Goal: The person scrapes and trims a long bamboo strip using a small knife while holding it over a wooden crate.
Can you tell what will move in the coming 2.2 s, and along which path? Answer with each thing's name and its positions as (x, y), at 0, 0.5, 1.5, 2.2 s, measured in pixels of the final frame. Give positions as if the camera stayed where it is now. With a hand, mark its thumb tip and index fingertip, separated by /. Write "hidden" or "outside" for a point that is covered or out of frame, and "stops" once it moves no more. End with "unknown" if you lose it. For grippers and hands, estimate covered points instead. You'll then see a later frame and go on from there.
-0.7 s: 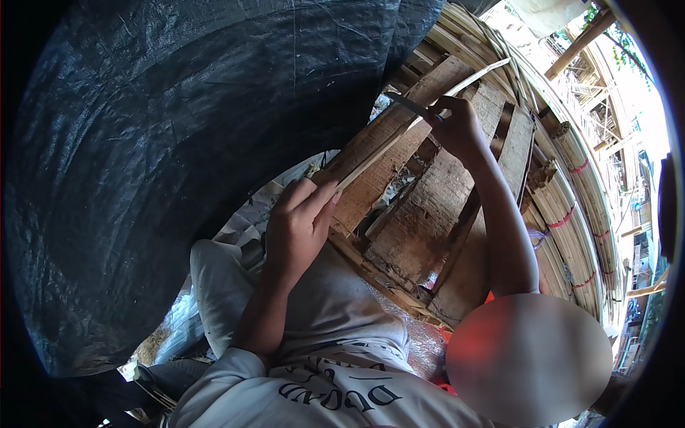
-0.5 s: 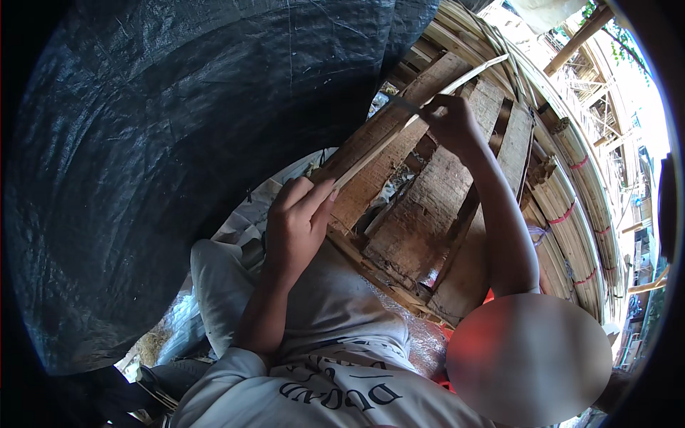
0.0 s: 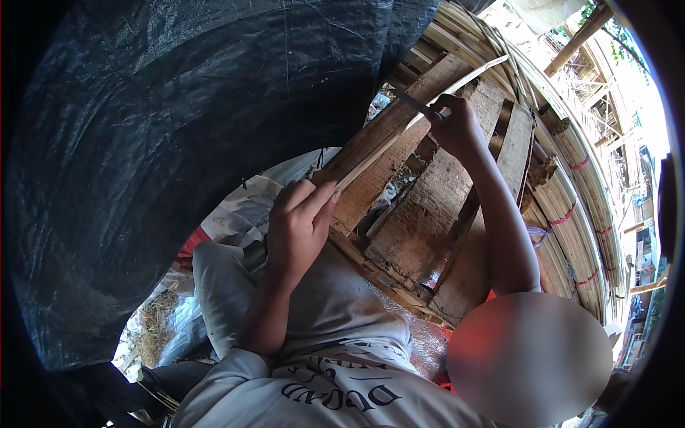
small knife: (423, 109) (408, 118) (401, 119) (383, 135)
right hand: (425, 118)/(426, 117) (421, 120)/(420, 118) (409, 122)/(406, 121) (403, 131)/(405, 132)

